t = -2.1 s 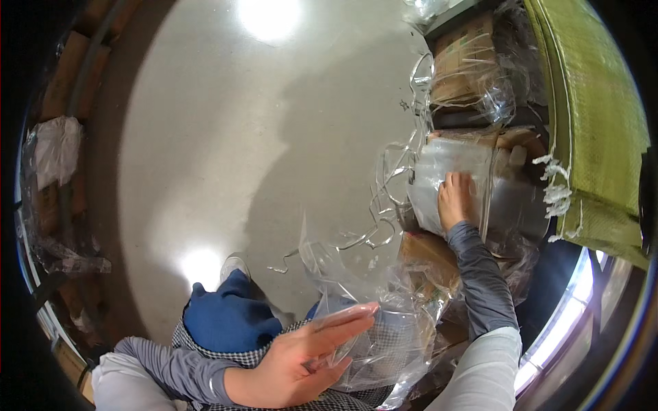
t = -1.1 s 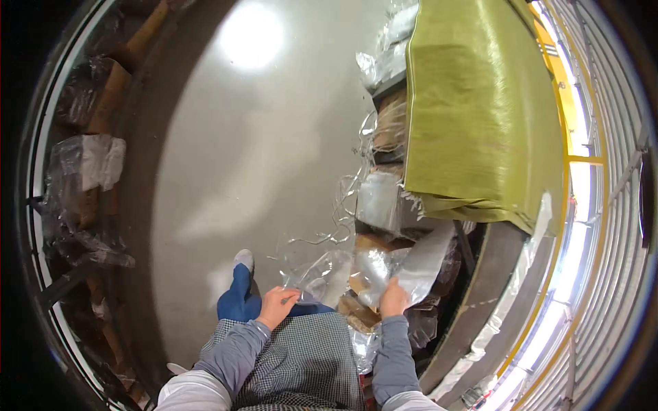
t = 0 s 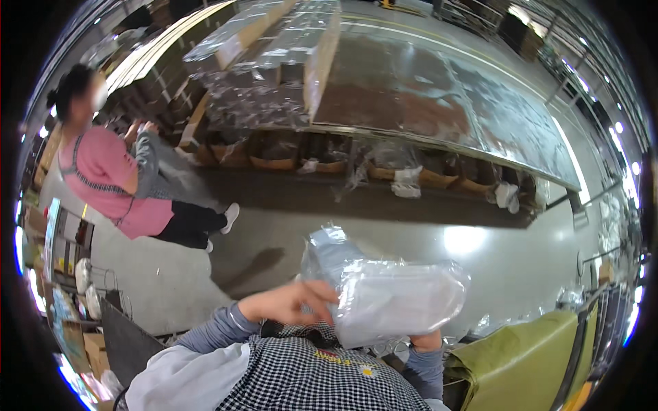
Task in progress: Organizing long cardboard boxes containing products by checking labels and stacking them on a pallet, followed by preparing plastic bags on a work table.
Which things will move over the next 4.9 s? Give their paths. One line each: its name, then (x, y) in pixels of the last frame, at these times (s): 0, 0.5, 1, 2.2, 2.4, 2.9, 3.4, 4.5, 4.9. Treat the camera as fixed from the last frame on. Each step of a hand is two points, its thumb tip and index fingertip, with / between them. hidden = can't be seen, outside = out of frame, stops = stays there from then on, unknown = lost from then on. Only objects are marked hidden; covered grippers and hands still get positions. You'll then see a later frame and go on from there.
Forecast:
bundle of clear plastic bags: (396, 300) (178, 264) (102, 218) (67, 218) (68, 203) (67, 180) (66, 151) (68, 142) (69, 142)
long labeled cardboard pack: hidden hidden hidden (138, 76) (138, 76) (138, 76) (124, 79) (91, 104) (91, 104)
left hand: (316, 321)/(330, 320) (133, 241)/(162, 239) (77, 244)/(83, 231) (55, 208)/(58, 210) (59, 192)/(61, 190) (58, 177)/(59, 171) (64, 141)/(66, 137) (69, 136)/(70, 134) (69, 137)/(71, 135)
right hand: (392, 320)/(395, 297) (206, 281)/(197, 261) (133, 230)/(125, 221) (72, 212)/(73, 218) (71, 196)/(73, 200) (88, 124)/(90, 117) (105, 115)/(106, 108) (74, 129)/(75, 130) (73, 132)/(74, 129)

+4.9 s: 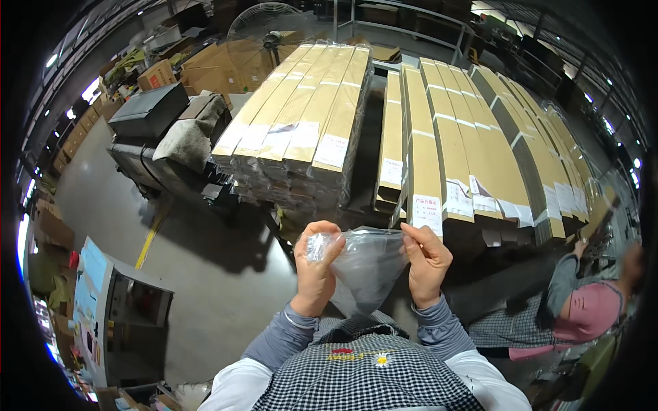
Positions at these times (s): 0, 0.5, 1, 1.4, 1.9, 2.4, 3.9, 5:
bundle of clear plastic bags: (365, 267) (389, 277) (397, 278) (397, 295) (386, 289) (384, 258) (313, 293) (243, 290)
long labeled cardboard pack: (423, 149) (423, 149) (423, 149) (423, 149) (423, 149) (432, 148) (370, 271) (274, 108)
left hand: (345, 242)/(334, 227) (374, 244)/(378, 248) (383, 248)/(381, 248) (382, 254)/(388, 270) (381, 272)/(392, 266) (397, 227)/(397, 228) (357, 272)/(356, 257) (233, 274)/(238, 267)
right hand: (402, 238)/(402, 228) (441, 247)/(429, 254) (435, 250)/(434, 253) (449, 278)/(443, 291) (438, 277)/(438, 273) (443, 239)/(440, 243) (398, 263)/(399, 257) (295, 64)/(305, 66)

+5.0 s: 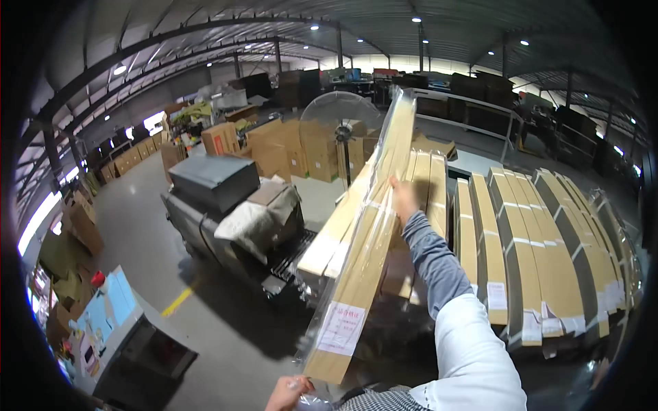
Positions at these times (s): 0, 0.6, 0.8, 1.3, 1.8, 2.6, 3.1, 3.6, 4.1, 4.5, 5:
bundle of clear plastic bags: (314, 403) (337, 342) (339, 361) (376, 409) outside outside (453, 403) (447, 394) (447, 396) (438, 404) outside
long labeled cardboard pack: (372, 231) (356, 204) stops
long labeled cardboard pack: (488, 238) (488, 238) (485, 241) (491, 264) (497, 298) (497, 298) (507, 285) (496, 285) (494, 300) (478, 272) (450, 387)
left hand: (305, 387)/(312, 381) (324, 316)/(326, 306) (327, 334)/(329, 329) (358, 376)/(365, 363) (432, 389)/(432, 374) (432, 410)/(444, 404) (467, 384)/(462, 385) (460, 356)/(459, 356) (458, 364)/(461, 369) (438, 393)/(438, 388) (429, 387)/(432, 376)
right hand: (392, 181)/(398, 183) (409, 186)/(413, 181) (472, 243)/(481, 233) (480, 340)/(494, 322) (475, 396)/(474, 395) outside (497, 383)/(495, 384) (494, 360)/(492, 360) (493, 366)/(485, 374) (449, 394)/(452, 392) (463, 381)/(463, 376)

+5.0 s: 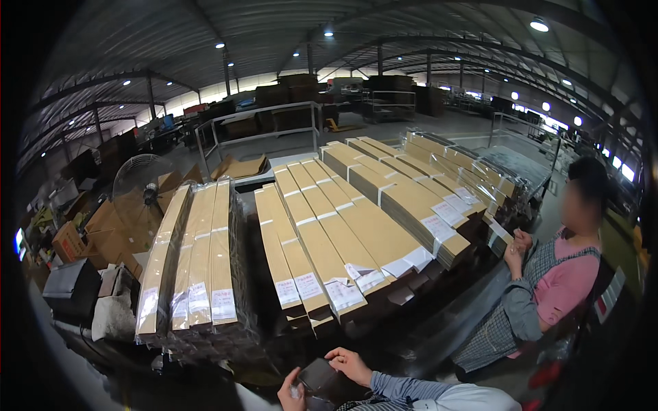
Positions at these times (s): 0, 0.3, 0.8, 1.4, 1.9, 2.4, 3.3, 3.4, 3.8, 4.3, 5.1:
bundle of clear plastic bags: (317, 408) outside outside outside (202, 380) (215, 389) (295, 386) (301, 381) (315, 389) (335, 406) (315, 381)
long labeled cardboard pack: (318, 376) (325, 382) (328, 387) (187, 287) (185, 263) (176, 260) stops
long labeled cardboard pack: (293, 249) (293, 249) (293, 249) (293, 249) (293, 249) (296, 245) (295, 296) (295, 296) (295, 296) (295, 296) (299, 287)
left hand: (299, 384)/(296, 374) (309, 394)/(307, 398) outside outside (188, 360)/(188, 351) (199, 375)/(204, 371) (286, 368)/(278, 353) (298, 367)/(287, 350) (306, 370)/(305, 372) (322, 396)/(322, 395) (318, 352)/(318, 354)
right hand: (331, 364)/(327, 360) (343, 369)/(342, 360) outside/(303, 401) (198, 232)/(201, 234) (196, 236)/(196, 236) (307, 311)/(313, 294) (311, 372)/(315, 373) (331, 359)/(328, 355) (339, 356)/(343, 366) (368, 389)/(372, 392) (356, 338)/(355, 340)

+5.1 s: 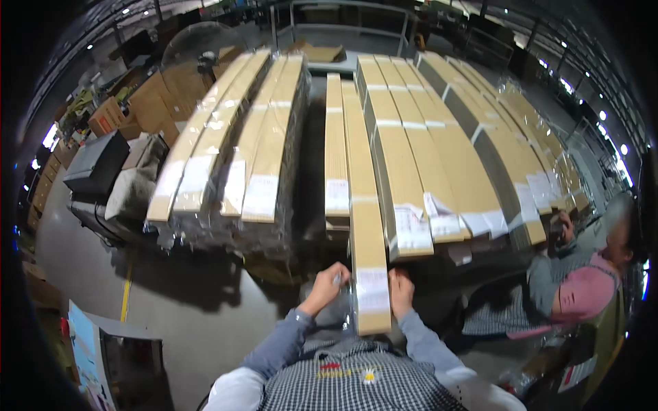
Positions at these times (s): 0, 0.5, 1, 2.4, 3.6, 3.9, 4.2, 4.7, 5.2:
bundle of clear plastic bags: (331, 308) (350, 326) (339, 319) (244, 339) (234, 278) (239, 293) (238, 325) (228, 354) (248, 338)
long labeled cardboard pack: (365, 200) (365, 203) (345, 194) (304, 151) (245, 128) stops
long labeled cardboard pack: (335, 142) (335, 142) (335, 142) (335, 142) (323, 122) (322, 139) (294, 164) (309, 146) (315, 188)
left hand: (349, 278)/(348, 279) (357, 284)/(353, 291) (338, 288)/(334, 275) (231, 314)/(233, 303) (222, 261)/(229, 257) (220, 270)/(226, 259) (219, 302)/(223, 288) (206, 338)/(207, 329) (227, 314)/(231, 304)
right hand: (393, 275)/(391, 277) (390, 272)/(387, 284) (367, 279)/(366, 274) (309, 258)/(325, 235) (326, 185)/(338, 177) (336, 208)/(342, 194) (343, 248)/(353, 231) (328, 211)/(339, 199) (336, 280)/(341, 258)

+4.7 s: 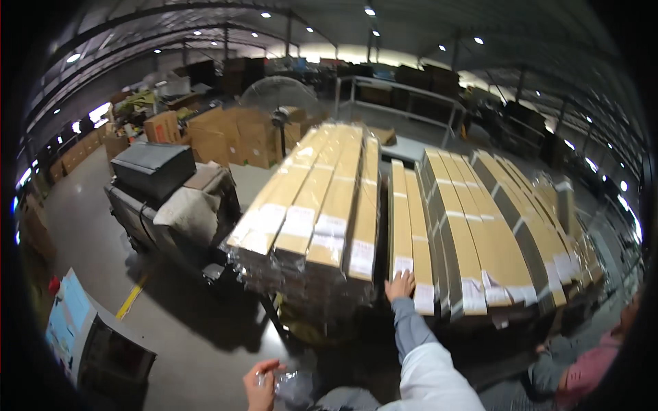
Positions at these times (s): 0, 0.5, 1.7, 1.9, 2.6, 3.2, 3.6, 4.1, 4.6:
bundle of clear plastic bags: (295, 387) (329, 373) (372, 397) (378, 395) (367, 368) (365, 372) (363, 376) (360, 382) (332, 376)
long labeled cardboard pack: (401, 221) (413, 254) (407, 281) (407, 281) (411, 264) (401, 253) (399, 339) (396, 355) (374, 242)
left hand: (274, 369)/(278, 361) (313, 348)/(321, 340) (366, 382)/(363, 387) (366, 390)/(367, 390) (385, 329)/(386, 335) (369, 342)/(369, 335) (375, 340)/(381, 329) (360, 354)/(364, 353) (318, 326)/(328, 325)
right hand: (390, 280)/(401, 271) (394, 337)/(403, 318) (404, 390)/(404, 394) (405, 393)/(405, 391) (413, 335)/(412, 337) (391, 348)/(393, 348) (403, 340)/(402, 334) (372, 376)/(395, 349) (362, 356)/(378, 341)

